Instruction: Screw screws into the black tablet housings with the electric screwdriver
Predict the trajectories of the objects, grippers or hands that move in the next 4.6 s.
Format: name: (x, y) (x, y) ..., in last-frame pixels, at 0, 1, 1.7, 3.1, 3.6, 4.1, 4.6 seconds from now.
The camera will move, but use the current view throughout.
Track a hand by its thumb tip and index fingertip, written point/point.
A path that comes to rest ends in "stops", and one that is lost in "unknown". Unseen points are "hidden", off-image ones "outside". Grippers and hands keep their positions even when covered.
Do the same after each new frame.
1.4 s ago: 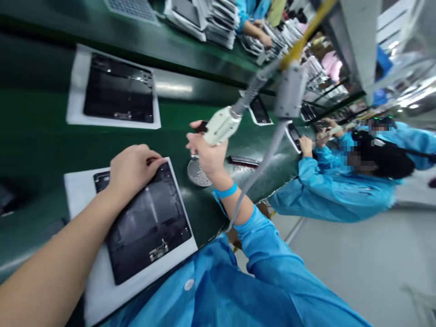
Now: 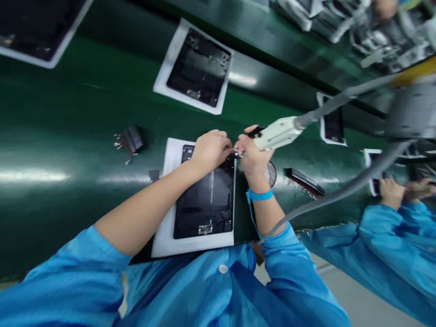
white electric screwdriver: (276, 134) (304, 141) (300, 141) (267, 134) (238, 128) (257, 134) (270, 137)
right hand: (239, 134)/(245, 133) (271, 137)/(277, 136) (270, 139)/(276, 138) (232, 135)/(240, 132) (212, 125)/(221, 130) (232, 133)/(235, 130) (238, 138)/(243, 134)

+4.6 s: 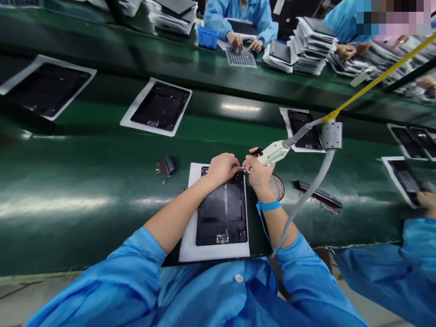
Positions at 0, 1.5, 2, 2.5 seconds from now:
white electric screwdriver: (274, 153) (276, 160) (268, 165) (279, 167)
black tablet housing on white sheet: (221, 207) (221, 207) (221, 207) (215, 193)
right hand: (247, 156)/(251, 152) (264, 161)/(268, 165) (259, 168)/(261, 168) (263, 168)/(264, 166)

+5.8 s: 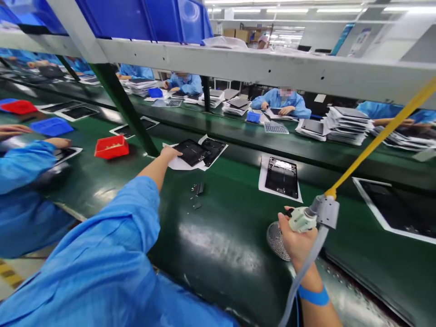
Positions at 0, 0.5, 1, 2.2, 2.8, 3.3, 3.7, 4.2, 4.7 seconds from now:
white electric screwdriver: (302, 220) (294, 218) (293, 213) (324, 217) (320, 214) (317, 213) (315, 213) (321, 216) (297, 200)
black tablet housing on white sheet: (190, 152) (209, 169) (237, 195) (234, 248) stops
small flat dark bracket: (197, 206) (197, 206) hidden hidden (196, 213) (231, 210) (260, 213) hidden hidden
right hand: (279, 213)/(285, 210) (276, 212)/(277, 215) (272, 209)/(273, 205) (297, 208)/(314, 197) (293, 206)/(310, 196) (290, 205)/(306, 198) (290, 205)/(302, 198) (291, 207)/(309, 198) (272, 195)/(289, 186)

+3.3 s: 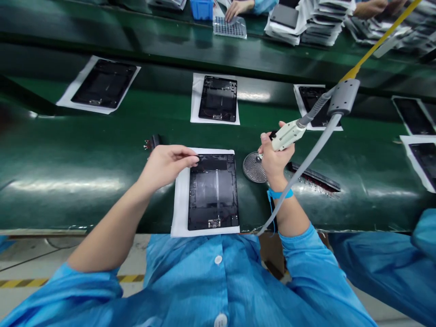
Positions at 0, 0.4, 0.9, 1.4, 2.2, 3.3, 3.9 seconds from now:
white electric screwdriver: (287, 135) (286, 136) (292, 137) (269, 126) (269, 126) (276, 128) (269, 130)
small flat dark bracket: (198, 158) (232, 152) hidden hidden hidden hidden hidden
left hand: (200, 159)/(196, 160) (228, 149)/(227, 152) (231, 155)/(230, 157) (235, 154)/(233, 156) (233, 156)/(237, 156) stops
right hand: (262, 134)/(277, 122) (261, 135)/(273, 123) (264, 136)/(280, 121) (241, 128)/(260, 112) (240, 129)/(261, 110) (247, 127)/(264, 111) (242, 129)/(261, 114)

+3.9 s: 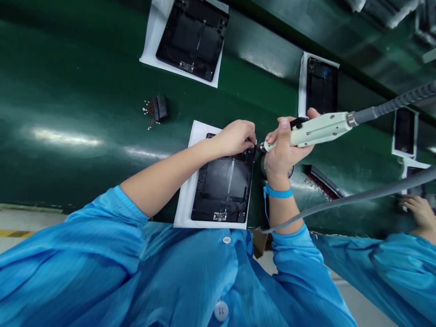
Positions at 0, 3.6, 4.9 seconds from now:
white electric screwdriver: (319, 130) (313, 146) (339, 132)
black tablet housing on white sheet: hidden (65, 139) (49, 136)
left hand: (250, 144)/(253, 147) outside (225, 138)/(226, 142)
right hand: (287, 119)/(311, 105) (280, 137)/(300, 129) (310, 124)/(326, 116)

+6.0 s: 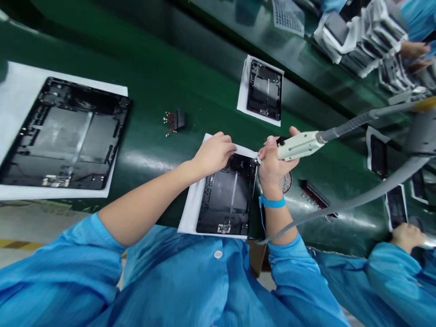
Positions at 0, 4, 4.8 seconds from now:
white electric screwdriver: (298, 146) (309, 165) (318, 162)
left hand: (231, 150)/(234, 155) (175, 131)/(180, 128) (161, 129)/(165, 131)
right hand: (271, 137)/(286, 129) (289, 155)/(305, 156) (294, 156)/(304, 148)

